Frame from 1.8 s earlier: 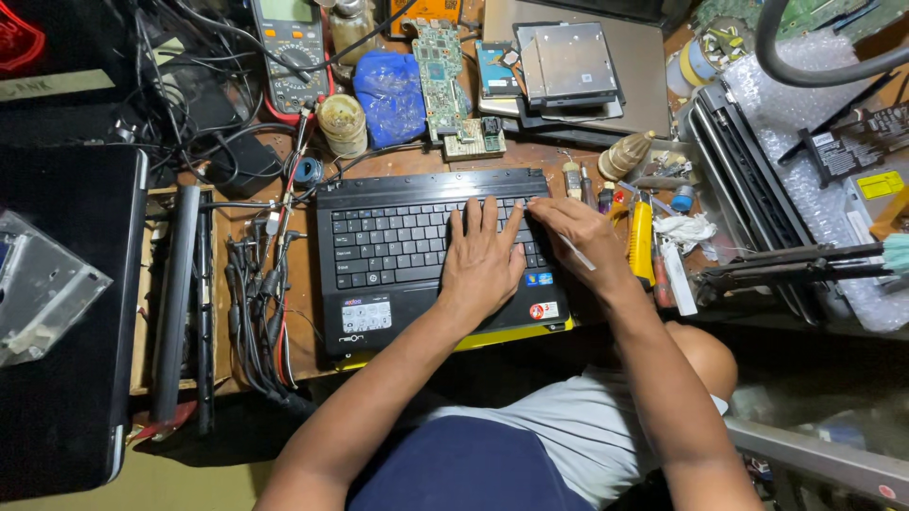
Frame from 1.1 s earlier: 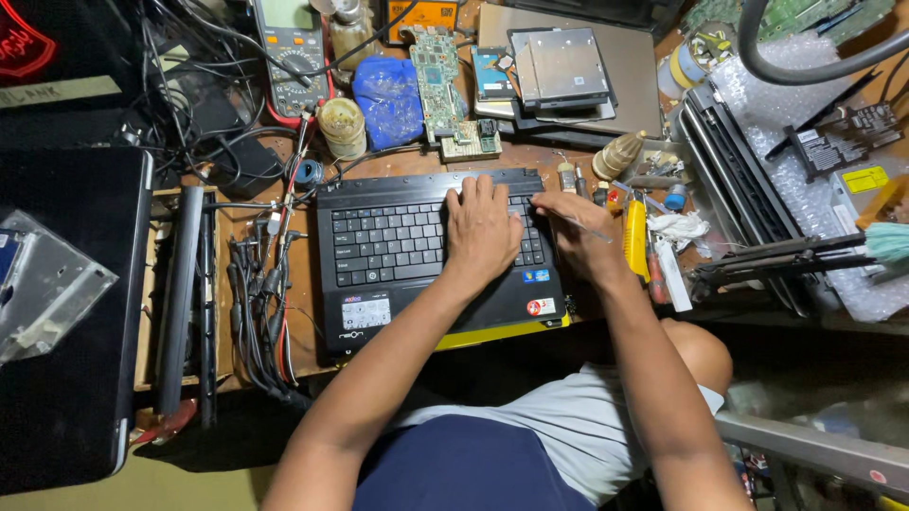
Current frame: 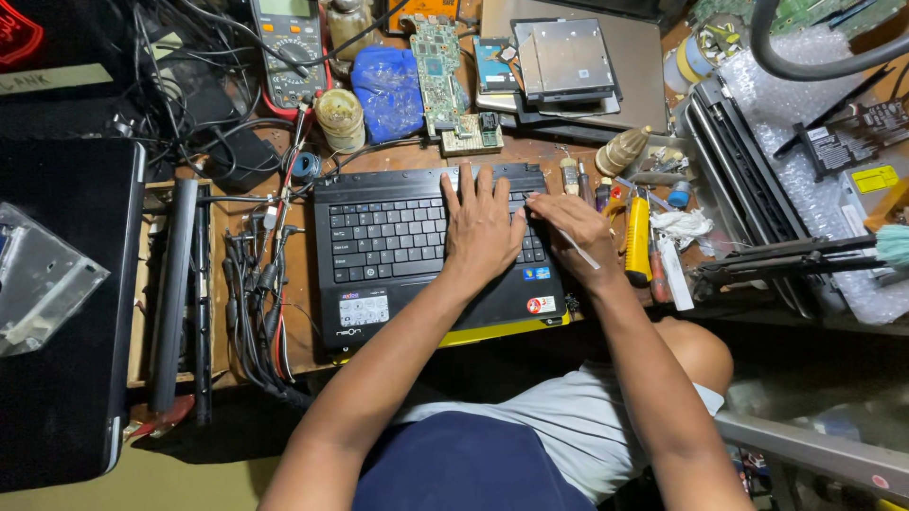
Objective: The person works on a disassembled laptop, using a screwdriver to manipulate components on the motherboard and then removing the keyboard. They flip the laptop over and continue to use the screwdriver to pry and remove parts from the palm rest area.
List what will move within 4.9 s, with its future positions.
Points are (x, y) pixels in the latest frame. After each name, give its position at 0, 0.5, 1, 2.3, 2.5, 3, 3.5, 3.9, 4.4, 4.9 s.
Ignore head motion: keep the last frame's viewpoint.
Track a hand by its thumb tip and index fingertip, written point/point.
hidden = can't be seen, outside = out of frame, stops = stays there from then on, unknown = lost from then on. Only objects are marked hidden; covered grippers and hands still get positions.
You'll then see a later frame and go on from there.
thin metal pry tool: (571, 243) (569, 177) (572, 163) (529, 255) (526, 255) (518, 254) (513, 230) (510, 225) (503, 237) (513, 171)
left hand: (519, 215)/(504, 190) (518, 217)/(502, 193) (511, 223)/(497, 197) (475, 228)/(475, 206) (469, 226)/(468, 206) (461, 222)/(461, 205) stops
right hand: (537, 210)/(528, 208) (541, 187)/(533, 187) (545, 172)/(533, 178) (494, 224)/(485, 216) (493, 221)/(481, 214) (485, 222)/(475, 217) (484, 211)/(468, 212) (481, 208)/(466, 210) (479, 213)/(461, 215) (476, 191)/(472, 188)

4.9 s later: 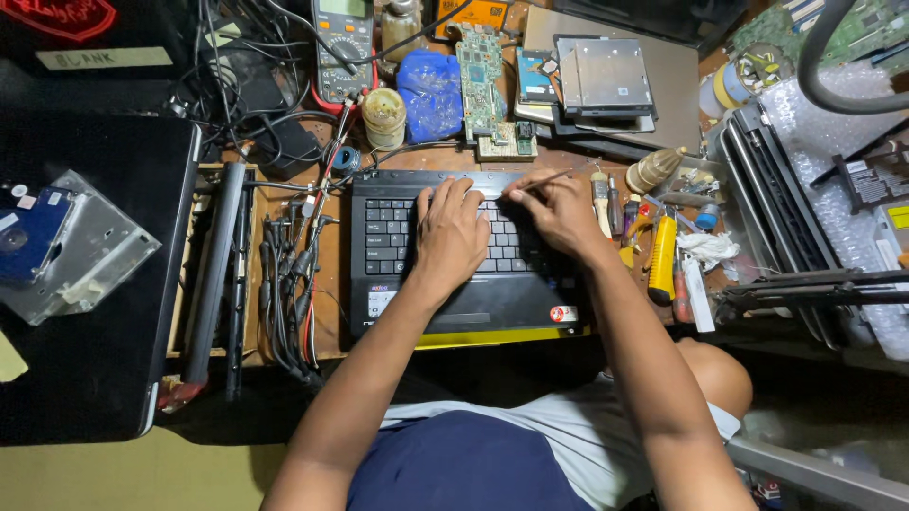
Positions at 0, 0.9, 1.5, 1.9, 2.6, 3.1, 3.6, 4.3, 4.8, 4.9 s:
thin metal pry tool: (550, 177) (529, 181) (507, 266) (507, 264) (484, 265) (482, 258) (480, 216) (482, 225) (477, 192) (483, 178)
left hand: (484, 216)/(480, 201) (433, 214)/(432, 196) (436, 222)/(445, 208) (434, 223)/(446, 209) (420, 217)/(427, 204) (422, 223)/(432, 207) (422, 224)/(433, 208) (421, 224)/(433, 208) (423, 221)/(430, 201) (423, 219)/(428, 198)
right hand: (511, 194)/(507, 191) (494, 189)/(489, 182) (468, 229)/(455, 223) (477, 230)/(464, 221) (457, 228)/(441, 217) (458, 227)/(440, 218) (458, 208)/(443, 209) (459, 212)/(441, 214) (455, 199)/(440, 200) (452, 194)/(442, 192)

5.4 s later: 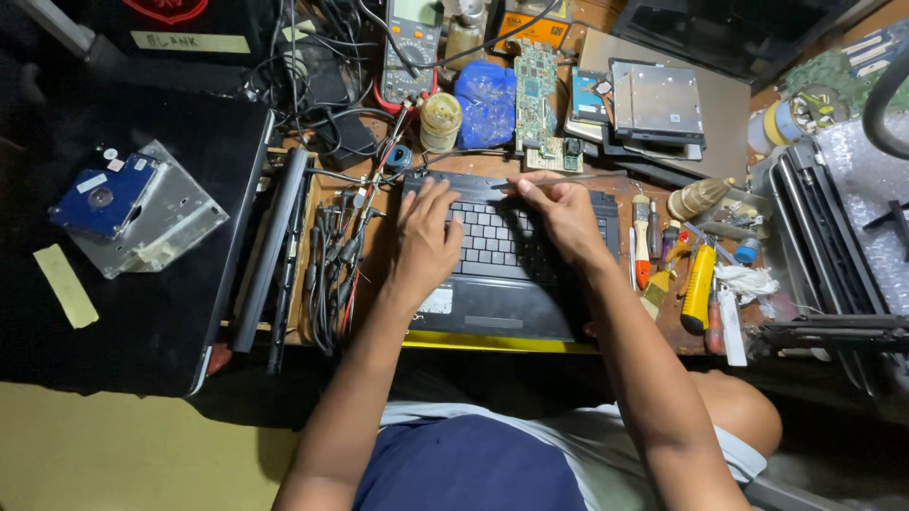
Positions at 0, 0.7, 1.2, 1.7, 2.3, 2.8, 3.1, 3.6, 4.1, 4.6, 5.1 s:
black laptop keyboard: (506, 244) (506, 244) (506, 244) (506, 244) (506, 244) (506, 244) (506, 244) (506, 244) (506, 244) (506, 244) (523, 218)
thin metal pry tool: (543, 180) (487, 265) (485, 266) (480, 255) (468, 215) (468, 216) (463, 223) (470, 183) (505, 162) (639, 145) (619, 182)
left hand: (455, 218)/(457, 198) (429, 222)/(440, 207) (422, 223)/(434, 203) (419, 226)/(433, 207) (413, 225)/(425, 203) (414, 225)/(424, 202) (414, 225)/(424, 202) (411, 227)/(420, 197) (408, 222)/(416, 192) (478, 226)/(478, 194) (507, 193)/(492, 191)
right hand: (516, 187)/(508, 178) (466, 229)/(450, 217) (457, 227)/(444, 218) (450, 222)/(436, 216) (445, 209)/(432, 203) (446, 209)/(433, 209) (442, 211)/(425, 210) (440, 199)/(431, 196) (454, 176)/(446, 174) (601, 162)/(582, 175) (618, 207)/(629, 189)

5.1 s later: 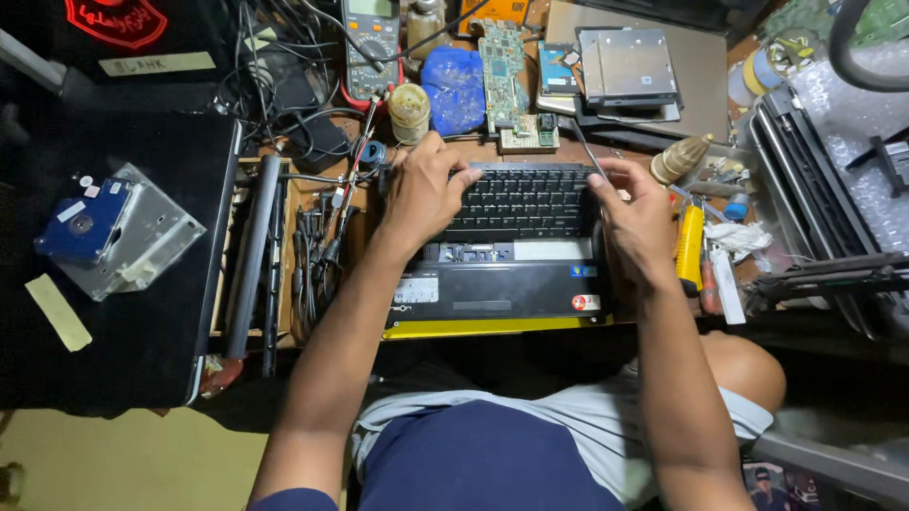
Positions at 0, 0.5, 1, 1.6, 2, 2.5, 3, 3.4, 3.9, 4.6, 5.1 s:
black laptop keyboard: (500, 202) (502, 282) (498, 282) (496, 275) (499, 183) (489, 186) stops
thin metal pry tool: (589, 153) (618, 168) (525, 233) (586, 265) (584, 202) (513, 244) (539, 221) (538, 240) (537, 243) (539, 247) (521, 248)
left hand: (478, 178)/(464, 178) (481, 300)/(469, 298) (475, 316)/(470, 299) (447, 297)/(461, 272) (464, 186)/(452, 162) (462, 200)/(461, 181) (467, 240)/(460, 216) unknown
right hand: (591, 179)/(600, 159) (622, 197)/(611, 206) (525, 247)/(530, 244) (557, 290)/(571, 256) (576, 226)/(602, 219) (509, 240)/(509, 238) (524, 222)/(513, 227) (507, 242)/(514, 240) (506, 244)/(513, 245) (501, 245)/(510, 248) (482, 247)/(490, 247)

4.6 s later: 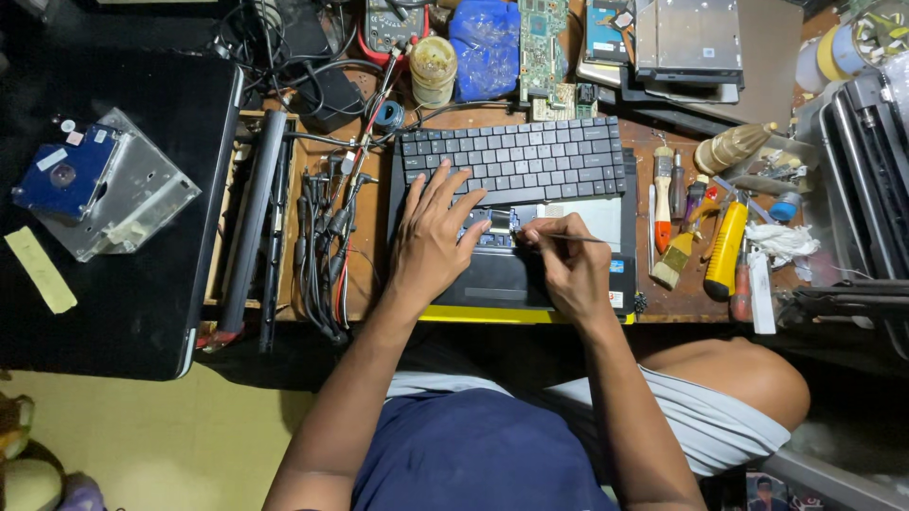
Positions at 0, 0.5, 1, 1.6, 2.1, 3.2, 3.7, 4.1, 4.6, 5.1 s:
black laptop keyboard: (511, 163) (512, 164) (511, 164) (512, 165) (509, 167) (579, 133) (623, 133) (707, 17) stops
thin metal pry tool: (565, 237) (546, 237) (543, 246) (566, 228) (645, 145) (694, 224) (720, 107) (736, 31) (738, 92) (615, 186)
left hand: (490, 222)/(482, 194) (488, 222)/(482, 194) (488, 221)/(482, 193) (487, 221)/(482, 193) (444, 197)/(389, 173) (454, 184)/(447, 179) (499, 185)/(494, 171) (550, 217)/(552, 189) (486, 190)/(500, 180) (500, 201)/(501, 192)
right hand: (524, 231)/(533, 235) (503, 232)/(511, 232) (500, 237)/(503, 241) (521, 221)/(524, 226) (632, 174)/(616, 168) (680, 192)/(674, 182) (619, 163)/(631, 166) (689, 36)/(695, 47) (706, 94)/(668, 105) (580, 178)/(569, 181)

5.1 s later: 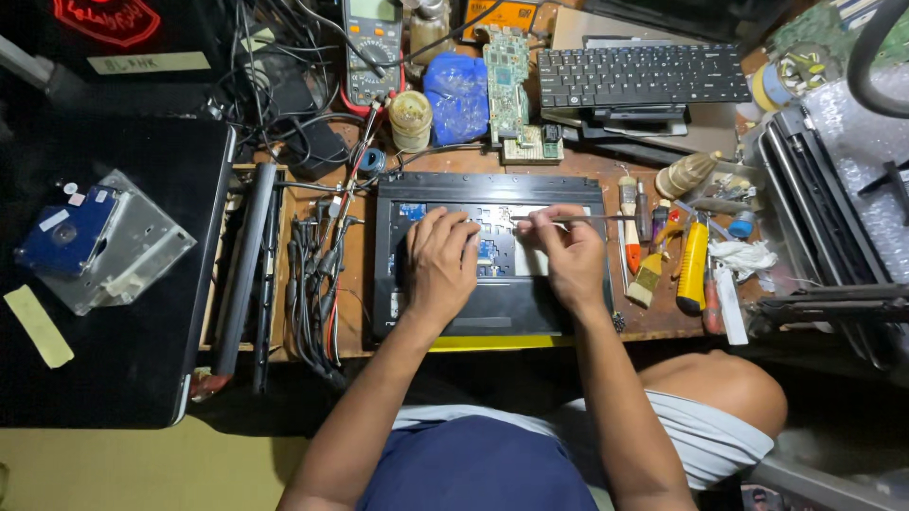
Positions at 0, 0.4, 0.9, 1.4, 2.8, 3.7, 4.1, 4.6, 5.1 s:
thin metal pry tool: (579, 219) (556, 249) (551, 252) (547, 251) (553, 249) (549, 249) (547, 250) (541, 249) (551, 252)
left hand: (476, 237)/(477, 229) (498, 245)/(499, 225) stops
right hand: (547, 213)/(538, 215) (524, 228)/(533, 228) (521, 231)/(527, 231) stops

